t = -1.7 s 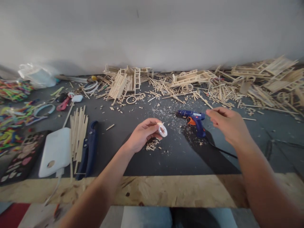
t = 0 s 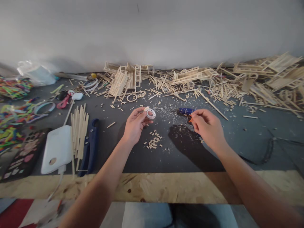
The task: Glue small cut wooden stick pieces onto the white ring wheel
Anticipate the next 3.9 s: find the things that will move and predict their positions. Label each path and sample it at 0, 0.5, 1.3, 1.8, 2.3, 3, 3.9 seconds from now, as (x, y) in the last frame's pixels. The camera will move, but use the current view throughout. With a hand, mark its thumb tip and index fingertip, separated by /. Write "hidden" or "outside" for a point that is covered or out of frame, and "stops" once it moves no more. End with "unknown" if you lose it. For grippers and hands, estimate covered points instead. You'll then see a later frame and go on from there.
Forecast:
right hand: (192, 115)/(192, 118) (184, 120)/(183, 121) (166, 139)/(163, 132) (171, 130)/(175, 132) (174, 125)/(172, 125) (173, 126)/(174, 124) (175, 125)/(174, 122)

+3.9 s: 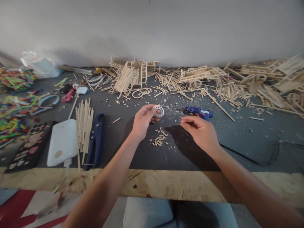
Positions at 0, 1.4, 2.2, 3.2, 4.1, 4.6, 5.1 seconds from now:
white ring wheel: (159, 111) (159, 112) (170, 122) (174, 127) (176, 128) (175, 127) (174, 125)
small cut wooden stick piece: hidden (167, 141) (179, 123) (179, 122) (179, 122) (178, 120) (176, 119)
left hand: (156, 109)/(156, 107) (156, 109)/(156, 107) (167, 118)/(169, 116) (172, 123)/(174, 122) (173, 125)/(174, 123) (172, 124)/(173, 122) (172, 123)/(171, 119)
right hand: (182, 123)/(181, 120) (169, 143)/(168, 139) (181, 123)/(179, 124) (182, 121)/(181, 124) (181, 122)/(180, 126) (184, 121)/(181, 122) (178, 126)/(177, 126)

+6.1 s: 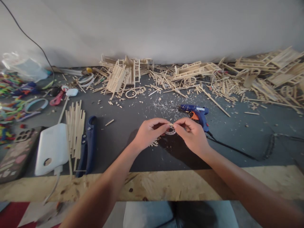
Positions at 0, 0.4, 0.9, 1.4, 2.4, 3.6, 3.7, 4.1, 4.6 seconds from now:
white ring wheel: (171, 129) (169, 127) (160, 117) (160, 116) (162, 118) (171, 126) (171, 126) (170, 125) (159, 116)
blue hot glue gun with orange trigger: (197, 112) (197, 112) (197, 112) (199, 109) (206, 103) (188, 116) stops
left hand: (169, 125)/(170, 126) (167, 123)/(168, 123) (157, 113)/(157, 113) (156, 112)/(156, 112) (157, 114)/(159, 114) (168, 125)/(170, 124) (168, 125)/(170, 124) (166, 122)/(168, 122) (155, 111)/(156, 113)
right hand: (175, 125)/(174, 128) (178, 122)/(176, 123) (211, 112)/(214, 120) (201, 116)/(206, 117) (199, 118)/(195, 112) (175, 123)/(177, 123) (175, 123)/(177, 123) (177, 122)/(178, 122) (178, 121)/(182, 125)

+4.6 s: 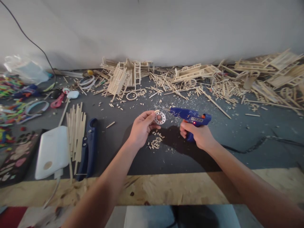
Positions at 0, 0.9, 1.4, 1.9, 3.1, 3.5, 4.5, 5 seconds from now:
white ring wheel: (160, 118) (161, 118) (161, 118) (161, 118) (151, 113) (151, 113) (152, 115) (158, 117)
blue hot glue gun with orange trigger: (191, 118) (190, 119) (190, 119) (190, 118) (202, 107) (200, 110) stops
left hand: (156, 113)/(157, 115) (157, 113)/(158, 115) (157, 114)/(158, 115) (157, 114)/(158, 114) (147, 109)/(147, 110) (148, 109)/(148, 111) (149, 111)/(149, 112) (153, 113)/(155, 115)
right hand: (180, 123)/(184, 127) (179, 126)/(184, 131) (180, 126)/(185, 130) (180, 126)/(184, 129) (202, 111)/(202, 115) (197, 113)/(198, 111) (157, 140)/(157, 142) (170, 121)/(170, 124)

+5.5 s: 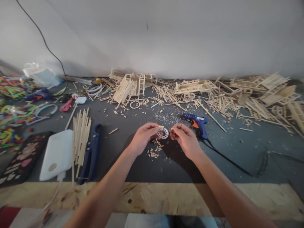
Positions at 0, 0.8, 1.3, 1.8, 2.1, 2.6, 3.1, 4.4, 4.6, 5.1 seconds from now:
white ring wheel: (163, 133) (165, 137) (166, 137) (166, 137) (166, 137) (166, 136) (165, 135) (165, 138) (165, 139) (164, 136)
left hand: (159, 128)/(160, 129) (162, 131)/(163, 132) (164, 131)/(164, 133) (164, 131)/(164, 133) (165, 131)/(164, 133) (164, 131)/(164, 132) (165, 132)/(164, 129) (166, 134)/(166, 135) (166, 134)/(166, 135) (164, 131)/(164, 132)
right hand: (173, 129)/(173, 131) (171, 130)/(170, 133) (170, 130)/(169, 135) (171, 130)/(169, 134) (171, 130)/(170, 134) (170, 132)/(169, 133) (168, 134)/(169, 134) (169, 135)/(169, 138) (169, 135)/(168, 138) (172, 131)/(168, 133)

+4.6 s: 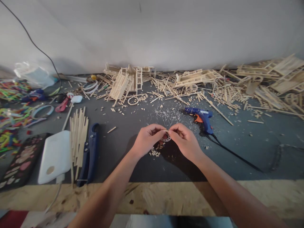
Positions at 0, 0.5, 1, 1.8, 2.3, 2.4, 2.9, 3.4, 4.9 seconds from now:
right hand: (169, 132)/(169, 135) (173, 127)/(169, 130) (179, 125)/(177, 131) (176, 127)/(173, 128) (176, 127)/(174, 128) (177, 128)/(176, 129) (179, 130)/(179, 131) (179, 127)/(180, 134) (181, 130)/(179, 132)

